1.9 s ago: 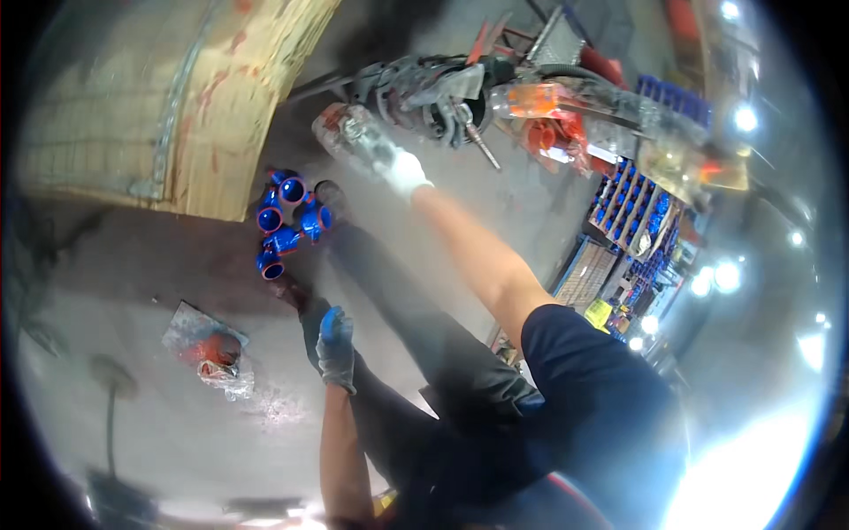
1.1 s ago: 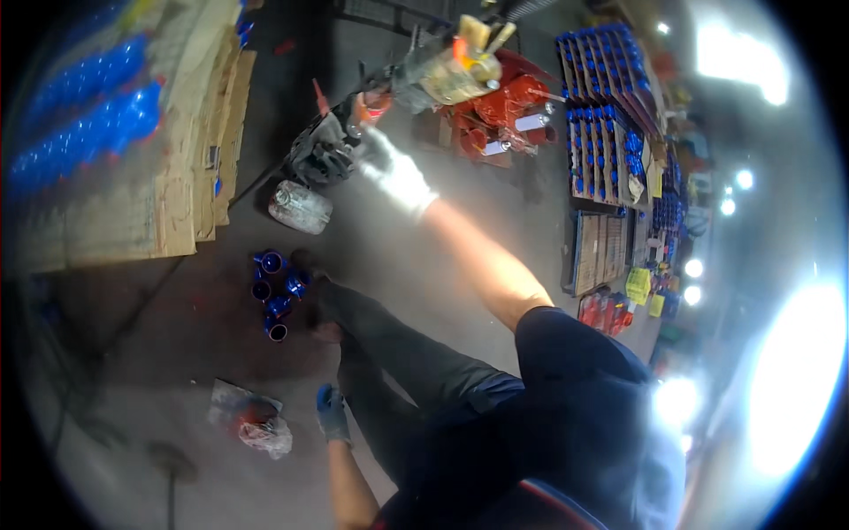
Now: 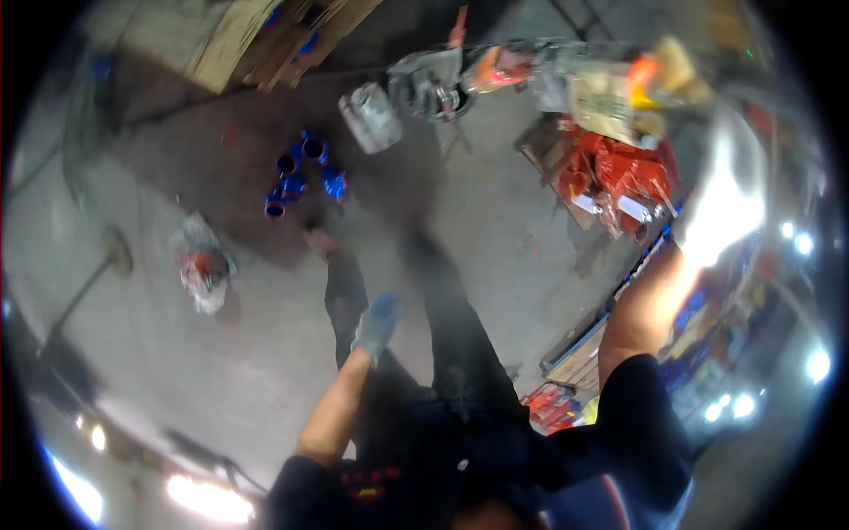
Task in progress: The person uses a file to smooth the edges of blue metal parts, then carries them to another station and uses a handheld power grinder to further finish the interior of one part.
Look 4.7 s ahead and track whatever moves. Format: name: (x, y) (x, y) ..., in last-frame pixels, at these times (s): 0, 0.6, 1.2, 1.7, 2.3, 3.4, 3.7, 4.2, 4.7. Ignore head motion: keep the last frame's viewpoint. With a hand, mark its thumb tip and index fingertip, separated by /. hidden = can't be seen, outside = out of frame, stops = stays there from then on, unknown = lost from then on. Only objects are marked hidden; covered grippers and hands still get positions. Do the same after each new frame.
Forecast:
thin metal file: hidden hidden (352, 163) (357, 171) (376, 165) (373, 175) (370, 173) (368, 174) (368, 158)
left hand: (398, 309)/(391, 296) (348, 235)/(368, 241) (328, 180)/(331, 184) (338, 179)/(354, 167) (346, 187)/(342, 155) (359, 178)/(337, 163) (368, 189)/(353, 160) (352, 191)/(336, 152) (325, 169)/(362, 150)
right hand: (725, 129)/(731, 121) (364, 267)/(363, 261) (346, 184)/(351, 177) (362, 194)/(363, 183) (368, 186)/(366, 175) (362, 194)/(360, 183) (361, 193)/(357, 179) (362, 194)/(358, 180) (355, 208)/(350, 194)

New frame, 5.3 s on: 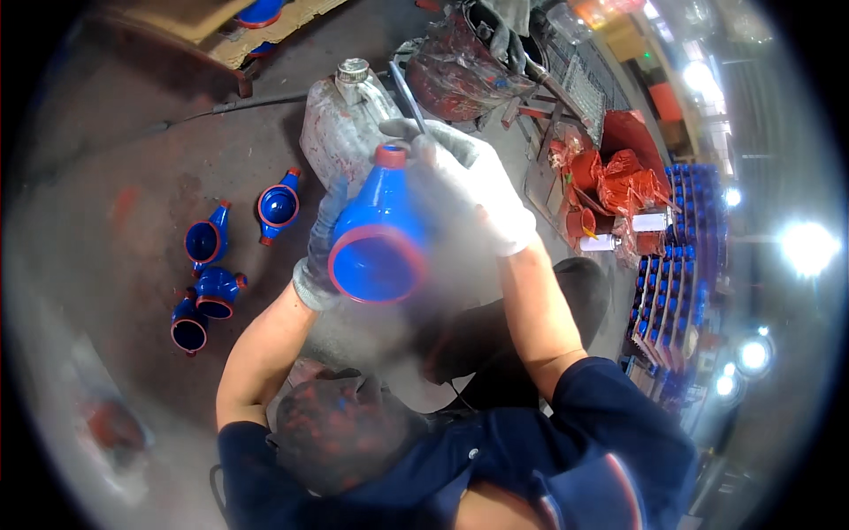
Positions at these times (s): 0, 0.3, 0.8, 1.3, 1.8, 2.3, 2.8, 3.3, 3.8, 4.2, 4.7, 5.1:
blue metal housing with red threads: (379, 236) (328, 255) (295, 259) (306, 271) (318, 309) (307, 315) (303, 309) (299, 314) stops
thin metal file: (409, 101) (363, 254) hidden hidden hidden hidden hidden hidden hidden hidden hidden hidden
large twist drill bit: (566, 97) (566, 97) (526, 69) (590, 127) (429, 269) (380, 304) (377, 306) (369, 309) (357, 309) stops
left hand: (324, 175)/(407, 197) (282, 227)/(332, 216) (250, 227)/(294, 211) (263, 241)/(317, 220) (279, 288)/(310, 259) (272, 296)/(306, 267) (271, 292)/(305, 267) (268, 298)/(298, 274) stops
right hand: (418, 150)/(397, 140) (369, 268)/(371, 271) (512, 113)/(518, 89) (621, 157)/(613, 144) (441, 318)/(417, 301) (418, 328)/(399, 292) (420, 337)/(387, 289) (412, 346)/(378, 296) (404, 343)/(372, 296) (398, 343)/(365, 297) (404, 339)/(370, 294) (394, 345)/(364, 299)

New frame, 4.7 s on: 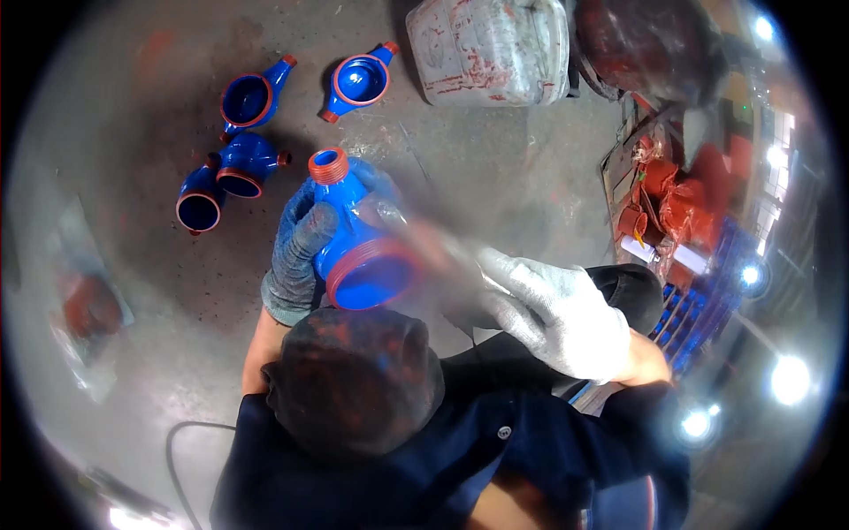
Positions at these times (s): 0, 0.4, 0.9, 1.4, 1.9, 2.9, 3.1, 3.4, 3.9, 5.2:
blue metal housing with red threads: (359, 238) (357, 237) (355, 237) (352, 234) (352, 239) (355, 226) (353, 229) (341, 230) (222, 76) (217, 21)
blue metal housing with red threads: (359, 81) (359, 81) (359, 81) (359, 81) (359, 81) (359, 81) (359, 81) (359, 81) (359, 81) (406, 118)
large twist drill bit: (427, 242) (422, 242) (427, 241) (421, 240) (416, 240) (460, 124) (401, 95) (365, 79) (415, 99) (562, 161)
left hand: (324, 206)/(364, 180) (325, 213)/(365, 172) (322, 209)/(360, 178) (321, 207)/(358, 178) (319, 209)/(349, 178) (255, 185)/(356, 153) (254, 181)/(357, 154) (260, 176)/(348, 157) (204, 76)/(210, 55) (361, 131)/(392, 112)
right hand: (492, 309)/(478, 245) (477, 312)/(467, 247) (486, 307)/(475, 241) (480, 310)/(467, 243) (467, 307)/(458, 241) (439, 218)/(471, 129) (386, 206)/(425, 105) (339, 160)/(374, 92) (417, 154)/(421, 123) (508, 155)/(498, 131)

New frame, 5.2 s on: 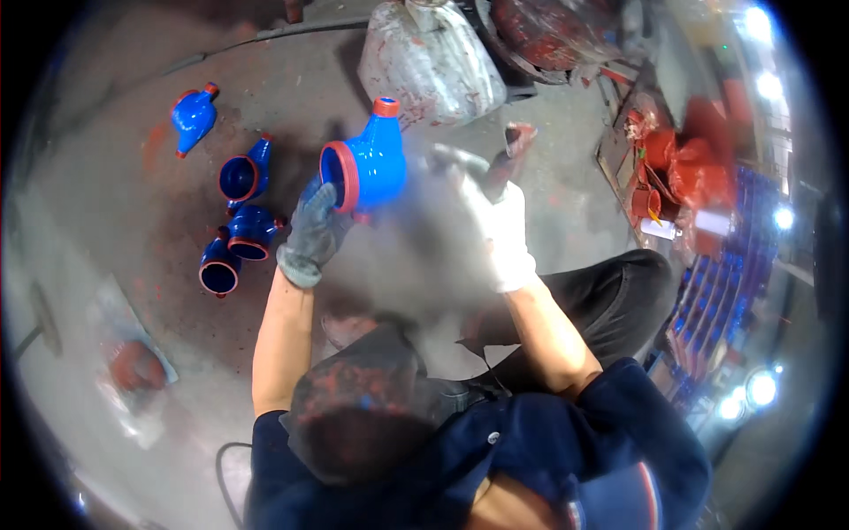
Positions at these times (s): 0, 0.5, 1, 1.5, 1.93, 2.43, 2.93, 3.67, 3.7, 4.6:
blue metal housing with red threads: (367, 164) (423, 178) (437, 191) (432, 209) (406, 189) (401, 170) (431, 174) (395, 189) (399, 186) (297, 176)
large twist drill bit: (507, 162) (544, 161) (549, 157) (528, 151) (537, 146) (504, 175) (537, 154) (544, 95) (580, 80) hidden
left hand: (328, 187)/(358, 162) (409, 202)/(372, 141) (442, 230)/(379, 145) (437, 255)/(425, 170) (427, 224)/(390, 153) (355, 156)/(399, 139) (370, 166)/(402, 159) (352, 181)/(395, 162) (346, 179)/(391, 159) (271, 176)/(315, 143)
right hand: (450, 174)/(440, 153) (483, 164)/(474, 136) (497, 159)/(474, 130) (483, 166)/(456, 133) (498, 146)/(474, 135) (446, 196)/(444, 176) (486, 165)/(479, 180) (543, 163)/(543, 134) (593, 143)/(587, 113) (720, 100)/(704, 57)

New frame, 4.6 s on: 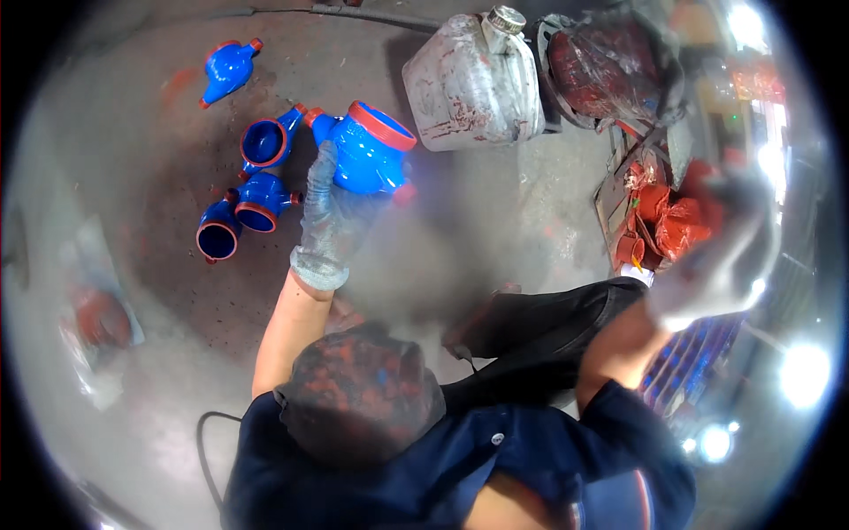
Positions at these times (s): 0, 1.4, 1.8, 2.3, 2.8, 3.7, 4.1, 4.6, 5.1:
blue metal housing with red threads: (363, 151) (325, 243) (270, 290) (248, 298) (250, 266) (250, 266) (250, 266) (232, 282) (239, 271)
blue metal housing with red threads: (219, 231) (219, 231) (219, 231) (219, 231) (213, 216) (211, 215) (221, 204) (196, 235) (209, 216)
thin metal file: hidden hidden hidden (408, 184) (390, 170) (713, 144) hidden hidden hidden
left hand: (319, 146)/(360, 127) (338, 249)/(329, 237) (279, 291)/(259, 290) (237, 280)/(213, 268) (244, 225)/(229, 217) (234, 223)/(219, 209) (236, 217)/(222, 204) (253, 227)/(232, 216) (235, 230)/(209, 218)
right hand: (729, 177)/(725, 143) (390, 181)/(380, 162) (362, 170)/(355, 161) (414, 192)/(423, 188) (384, 178)/(390, 170) (750, 202)/(754, 191) unknown

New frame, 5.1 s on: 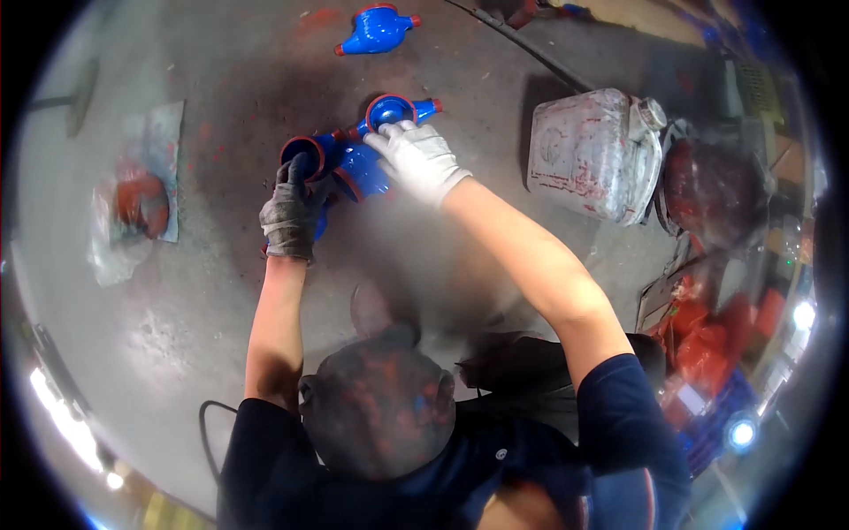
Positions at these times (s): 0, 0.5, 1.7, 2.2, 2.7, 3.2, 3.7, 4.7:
blue metal housing with red threads: (317, 223) (288, 248) hidden hidden hidden hidden hidden hidden
blue metal housing with red threads: (394, 115) (395, 110) (440, 422) (67, 393) (94, 457) (150, 488) (190, 528) outside
blue metal housing with red threads: (362, 170) (365, 153) hidden hidden hidden hidden hidden hidden
blue metal housing with red threads: (308, 156) (272, 184) outside outside outside outside outside outside
left hand: (324, 180)/(303, 157) (303, 212)/(288, 207) outside outside outside outside outside outside
right hand: (382, 164)/(375, 140) (366, 138)/(375, 132) (343, 433)/(341, 379) (64, 407)/(61, 383) (82, 458)/(79, 451) (141, 493)/(137, 483) (185, 529)/(183, 525) outside

